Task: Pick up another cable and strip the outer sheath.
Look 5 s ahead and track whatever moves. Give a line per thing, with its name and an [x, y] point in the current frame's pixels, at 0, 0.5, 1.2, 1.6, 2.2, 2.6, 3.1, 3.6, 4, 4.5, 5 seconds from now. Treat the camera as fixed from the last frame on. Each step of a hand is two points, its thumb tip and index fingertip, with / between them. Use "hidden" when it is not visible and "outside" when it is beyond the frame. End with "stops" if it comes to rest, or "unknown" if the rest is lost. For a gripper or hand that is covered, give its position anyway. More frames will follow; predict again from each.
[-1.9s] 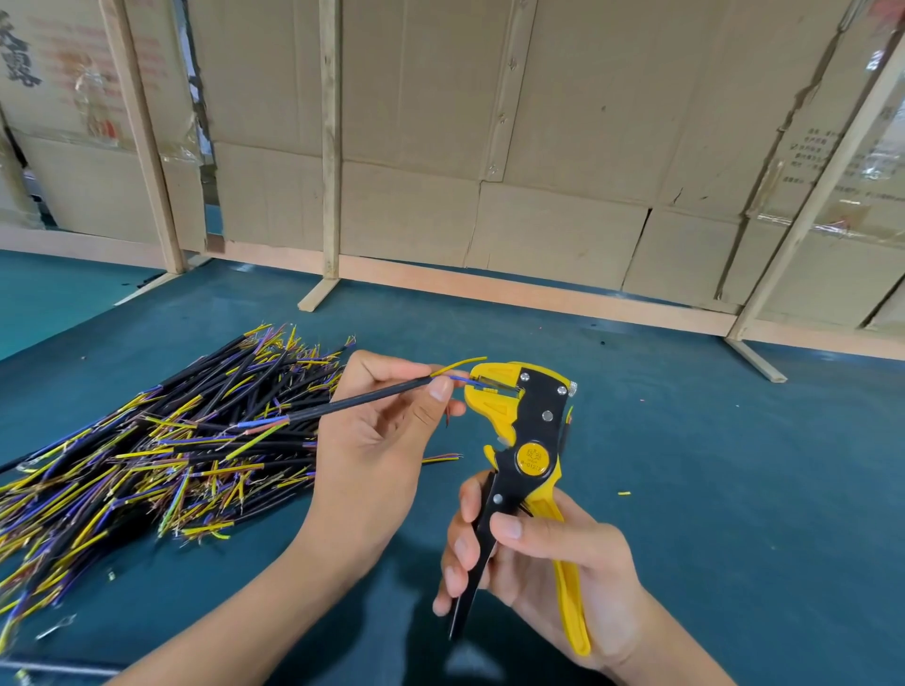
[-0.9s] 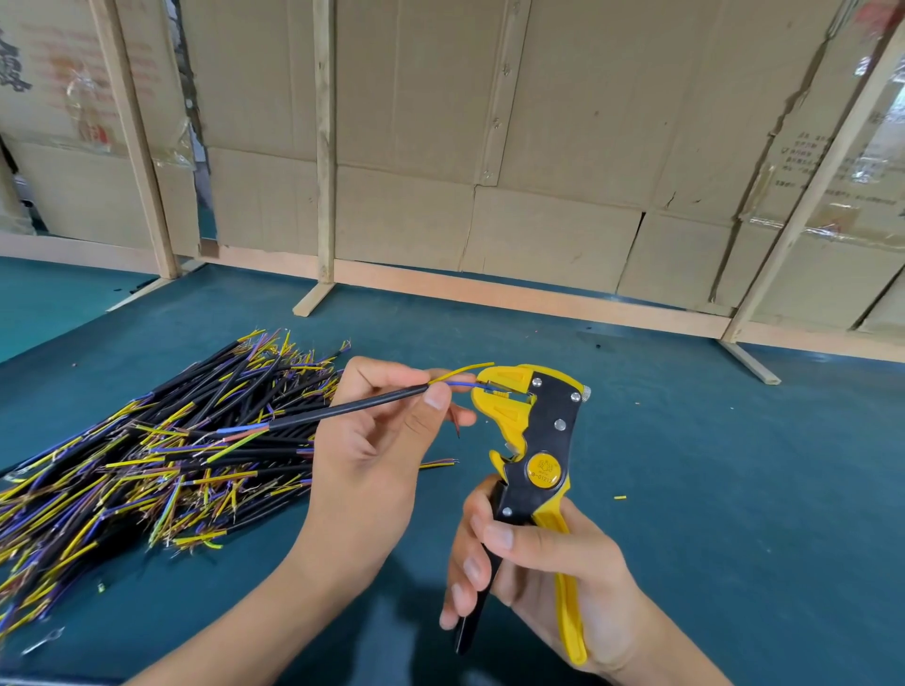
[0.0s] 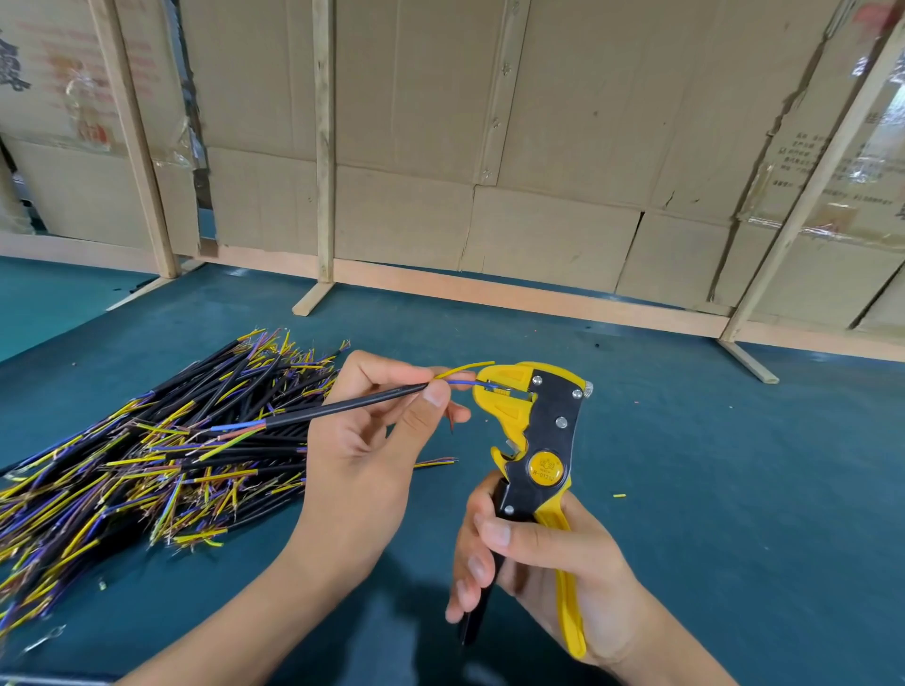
yellow and black wire stripper: [544, 468] [544, 468] [546, 465] [549, 447] [569, 435] [581, 431] [541, 448] [547, 449] [530, 462] [527, 466] [538, 465]
short black three-core cable: [346, 405] [346, 406] [342, 398] [355, 411] [279, 377] [340, 372] [339, 391] [350, 412] [342, 411] [363, 426] [360, 428]
left hand: [439, 389]/[427, 390] [438, 390]/[429, 391] [433, 385]/[424, 386] [437, 394]/[432, 388] [361, 356]/[349, 340] [405, 360]/[402, 348] [412, 362]/[401, 359] [427, 373]/[412, 371] [419, 371]/[401, 366] [439, 385]/[423, 383] [437, 381]/[425, 379]
right hand: [473, 523]/[478, 528] [472, 518]/[486, 537] [479, 520]/[495, 542] [489, 511]/[512, 537] [506, 490]/[520, 510] [521, 467]/[515, 487] [489, 475]/[466, 495] [487, 501]/[471, 493] [470, 524]/[454, 514] [467, 527]/[454, 520] [469, 526]/[469, 522]

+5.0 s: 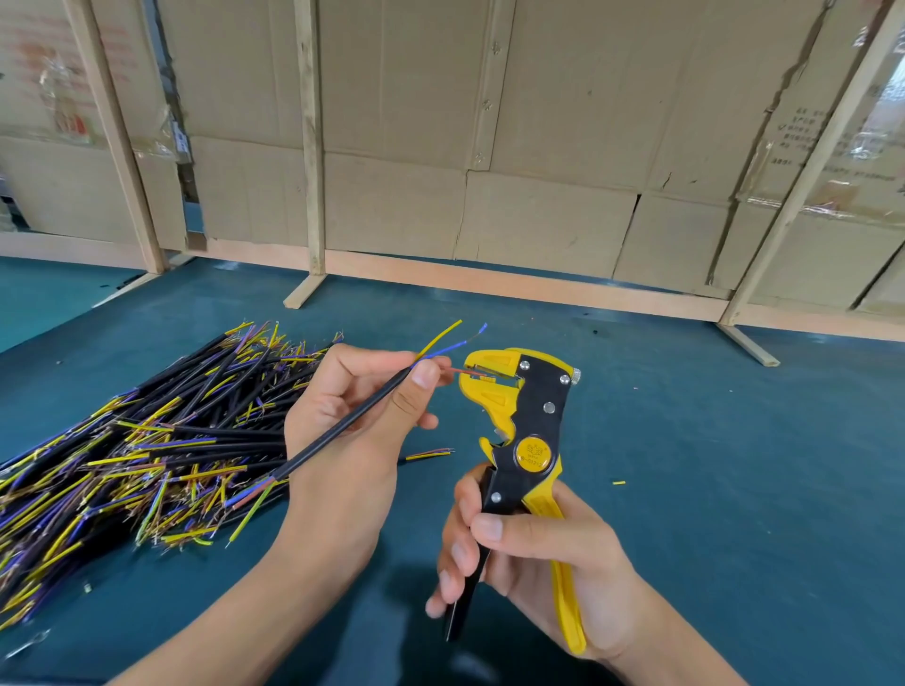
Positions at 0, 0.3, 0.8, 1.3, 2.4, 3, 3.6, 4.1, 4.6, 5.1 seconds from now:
yellow and black wire stripper: [533, 454] [539, 453] [538, 453] [551, 436] [602, 426] [563, 431] [541, 445] [541, 448] [674, 400] [672, 420]
short black three-core cable: [346, 420] [345, 417] [345, 423] [349, 423] [379, 444] [332, 396] [369, 435] [396, 445] [483, 387] [535, 424]
left hand: [426, 369]/[414, 367] [423, 368]/[411, 364] [426, 368]/[411, 369] [429, 373]/[412, 374] [471, 446]/[458, 432] [413, 405]/[399, 400] [442, 454]/[434, 451] [439, 462]/[436, 459] [512, 401]/[486, 439] [482, 404]/[444, 412]
right hand: [463, 519]/[463, 515] [467, 514]/[479, 524] [467, 514]/[479, 529] [479, 489]/[516, 525] [514, 441]/[509, 453] [482, 458]/[485, 474] [473, 495]/[471, 499] [478, 495]/[480, 497] [601, 395]/[588, 402] [620, 411]/[606, 421]

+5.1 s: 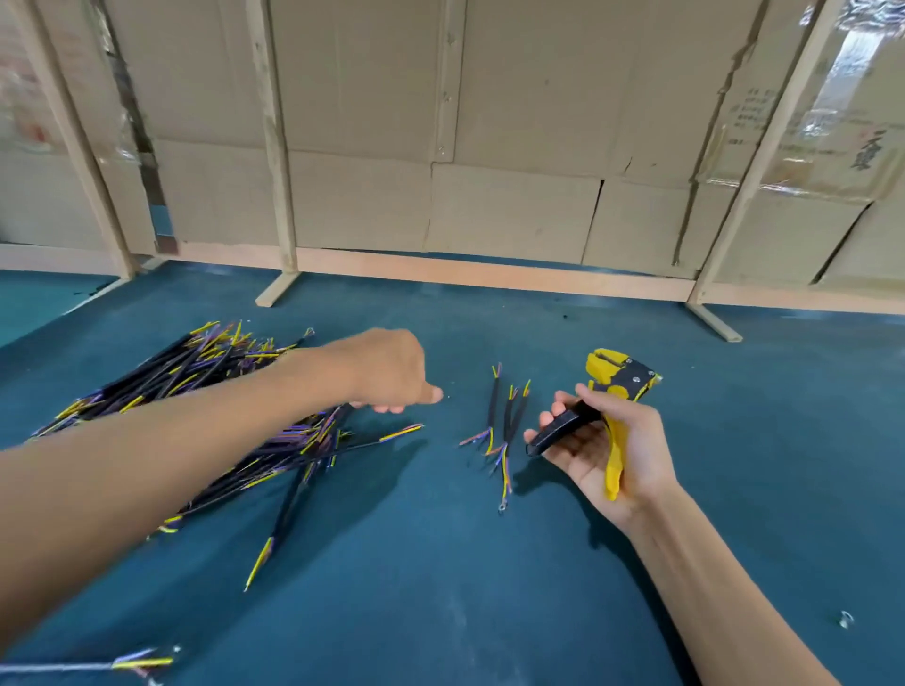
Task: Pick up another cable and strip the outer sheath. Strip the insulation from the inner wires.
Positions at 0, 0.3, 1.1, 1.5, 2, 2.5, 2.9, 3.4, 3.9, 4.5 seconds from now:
yellow and black wire stripper: [615, 396] [620, 402] [526, 393] [504, 408] [443, 445] [460, 431] [493, 412] [492, 420] [497, 419] [488, 428]
short black three-core cable: [348, 447] [347, 446] [362, 440] [323, 421] [314, 409] [305, 400] [337, 449] [333, 488] [325, 490] [315, 467]
left hand: [440, 391]/[405, 400] [342, 453]/[332, 446] [355, 443]/[377, 435] [328, 403]/[333, 342] [306, 388]/[296, 353] [315, 394]/[343, 377] [359, 429]/[361, 434] [371, 470]/[388, 467] [384, 476]/[382, 441] [367, 449]/[377, 453]
right hand: [568, 390]/[555, 401] [576, 389]/[559, 399] [443, 443]/[452, 427] [427, 446]/[425, 444] [364, 511]/[363, 497] [395, 469]/[392, 476] [426, 437]/[411, 440] [416, 457]/[422, 437] [416, 457]/[426, 438] [409, 455]/[426, 439]

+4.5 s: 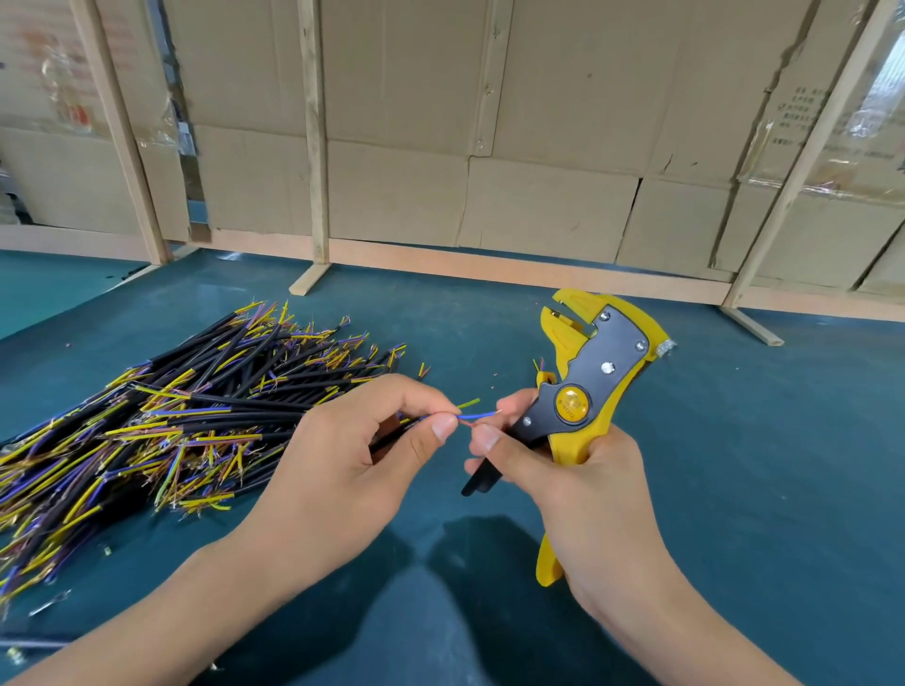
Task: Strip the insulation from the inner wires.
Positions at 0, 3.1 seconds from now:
yellow and black wire stripper: [571, 405] [519, 445]
short black three-core cable: [385, 441] [322, 397]
left hand: [446, 421]/[455, 426] [398, 376]/[414, 371]
right hand: [484, 432]/[502, 415] [458, 516]/[489, 539]

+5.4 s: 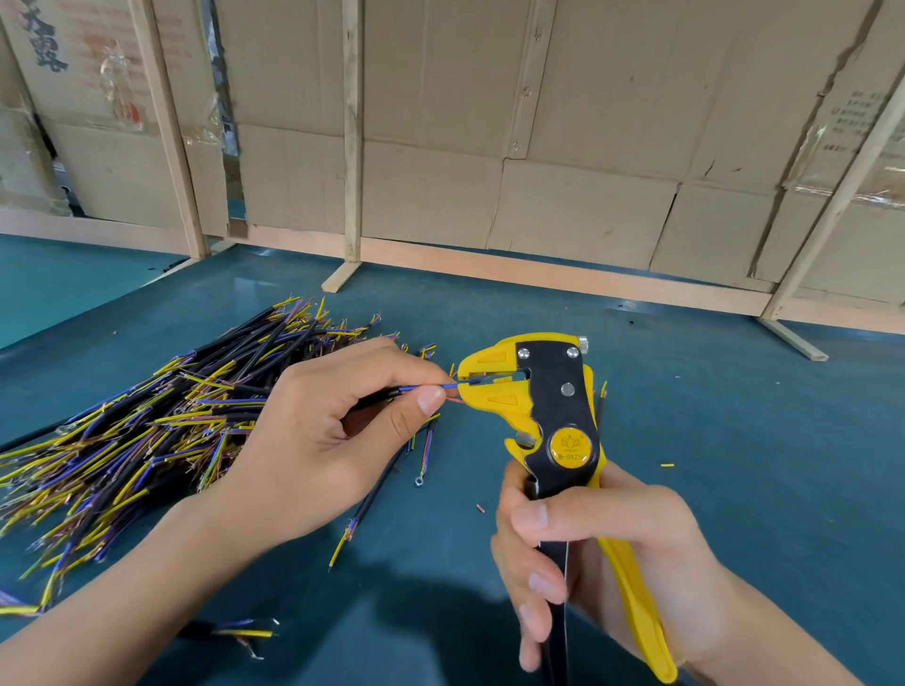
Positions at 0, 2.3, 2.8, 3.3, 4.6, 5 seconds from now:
yellow and black wire stripper: [570, 447] hidden hidden hidden [674, 389] [775, 403]
short black three-core cable: [368, 402] hidden hidden hidden [421, 374] [569, 424]

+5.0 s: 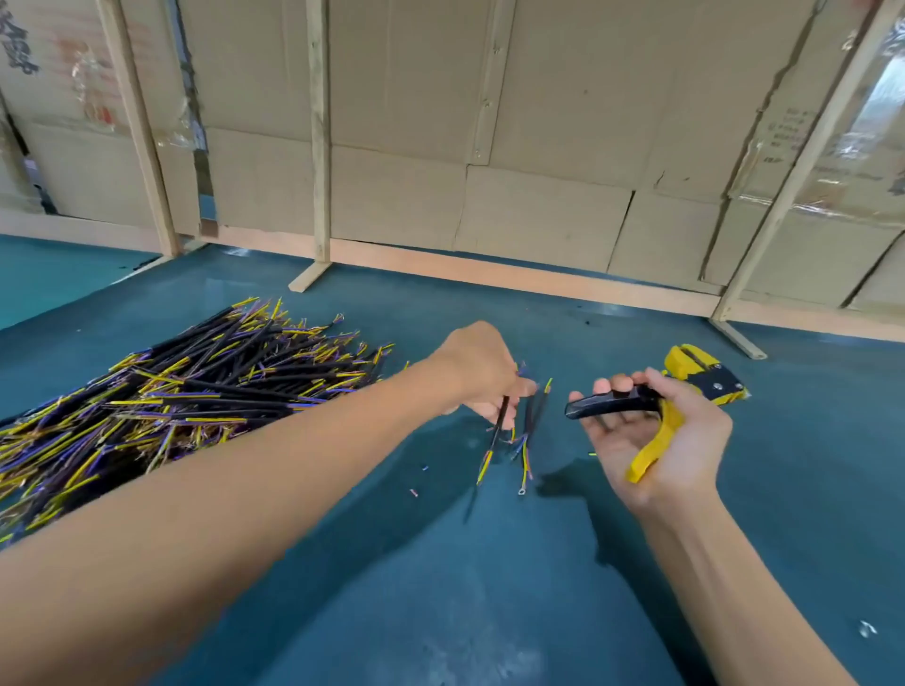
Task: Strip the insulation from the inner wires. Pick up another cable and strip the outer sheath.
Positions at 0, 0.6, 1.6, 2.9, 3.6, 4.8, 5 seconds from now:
yellow and black wire stripper: [676, 397] [650, 395] [565, 377] [529, 395] [518, 404] [490, 429] [495, 430]
short black three-core cable: [502, 417] [504, 440] hidden hidden hidden hidden hidden
short black three-core cable: [325, 474] [325, 474] [403, 400] [409, 445] [404, 444] [386, 358] [386, 357]
left hand: [529, 388]/[511, 396] [387, 427]/[352, 427] [457, 405]/[460, 393] [422, 366]/[442, 350] [422, 372]/[426, 367] [388, 348]/[405, 335] [389, 350]/[406, 335]
right hand: [637, 371]/[635, 381] [603, 382]/[602, 392] [491, 398]/[493, 401] [462, 422]/[459, 422] [449, 433]/[444, 441] [428, 468]/[430, 492] [431, 469]/[438, 499]

